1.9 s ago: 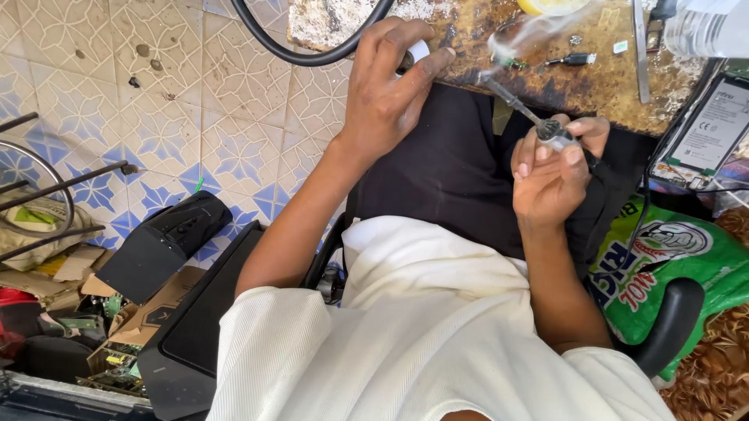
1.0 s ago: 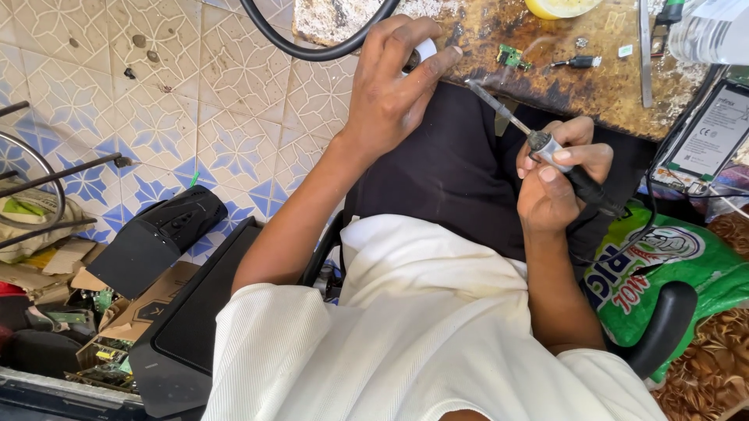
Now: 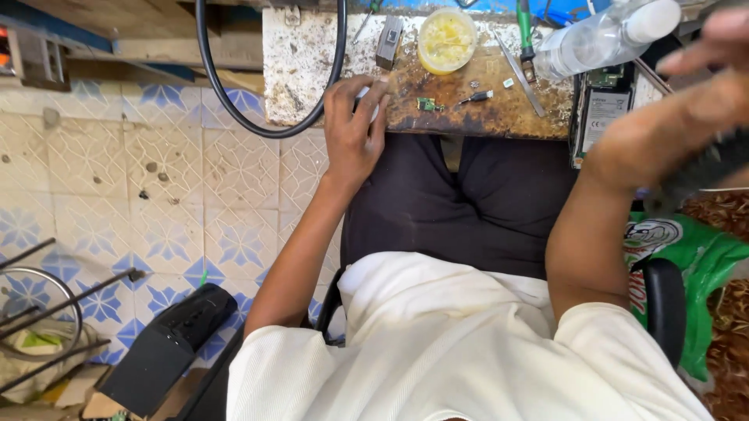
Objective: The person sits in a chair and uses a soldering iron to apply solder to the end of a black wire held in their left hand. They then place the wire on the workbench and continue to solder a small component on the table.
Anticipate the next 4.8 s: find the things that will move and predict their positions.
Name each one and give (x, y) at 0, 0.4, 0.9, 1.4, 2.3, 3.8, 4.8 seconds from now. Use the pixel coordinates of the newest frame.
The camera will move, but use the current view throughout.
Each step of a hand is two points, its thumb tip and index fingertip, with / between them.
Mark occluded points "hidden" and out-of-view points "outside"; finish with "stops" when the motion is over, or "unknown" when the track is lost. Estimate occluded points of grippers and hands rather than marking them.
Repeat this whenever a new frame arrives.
soldering iron with black handle: (714, 158) (723, 180) (641, 217) (640, 210) (461, 145) (452, 153) (505, 148)
short black wire with metal plug: (479, 96) (479, 96) (483, 96) (461, 121) (422, 167) (416, 170) (406, 137)
left hand: (385, 96)/(385, 83) (387, 104)/(379, 80) (478, 116)/(483, 105) (463, 95)/(473, 95) (408, 174)/(411, 164) (406, 175)/(407, 166) (404, 146)/(405, 145)
right hand: (702, 114)/(691, 88) (724, 130)/(689, 128) (620, 234)/(639, 225) (621, 233)/(646, 223) (437, 166)/(445, 159) (427, 168)/(437, 169) (505, 171)/(516, 161)

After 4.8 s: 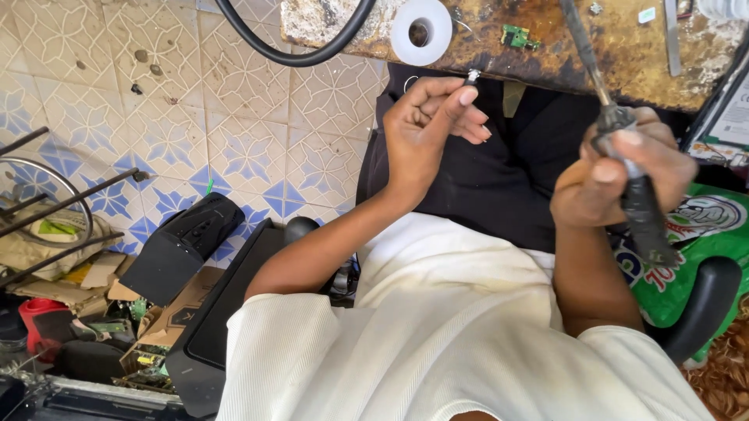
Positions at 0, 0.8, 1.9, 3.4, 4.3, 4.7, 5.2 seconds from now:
soldering iron with black handle: (617, 129) (608, 96) (599, 99) (648, 103) (641, 115) stops
short black wire with metal plug: (470, 81) (475, 57) (476, 58) (480, 72) (487, 126) stops
left hand: (466, 96)/(466, 91) (467, 80)/(468, 58) (467, 81)/(469, 57) (467, 88)/(474, 69) (477, 129)/(469, 138) (476, 131)/(465, 140) (473, 134)/(462, 144)
right hand: (610, 165)/(624, 148) (631, 106)/(638, 94) (614, 111)/(629, 100) (685, 106)/(680, 99) (689, 113)/(648, 110) stops

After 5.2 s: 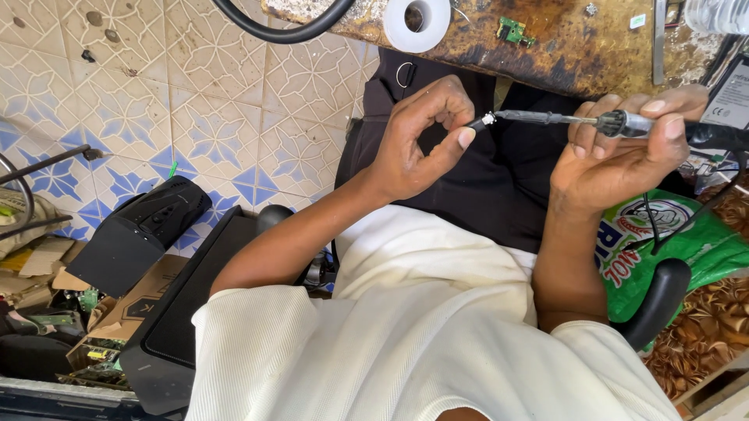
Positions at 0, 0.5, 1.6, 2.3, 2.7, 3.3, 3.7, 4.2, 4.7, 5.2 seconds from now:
soldering iron with black handle: (624, 124) (625, 125) (626, 145) (624, 150) (622, 150) (618, 151) (616, 153) stops
short black wire with metal plug: (480, 123) (481, 124) (483, 113) (481, 110) (481, 108) stops
left hand: (470, 127)/(456, 138) (474, 126)/(458, 137) (477, 120)/(463, 130) (476, 115)/(460, 130) (475, 114)/(460, 127) stops
right hand: (670, 123)/(634, 117) (671, 126)/(638, 114) (649, 154)/(659, 140) (645, 164)/(659, 153) (643, 169)/(644, 155) (635, 171)/(649, 155) (634, 168)/(653, 159) (633, 174)/(650, 163) stops

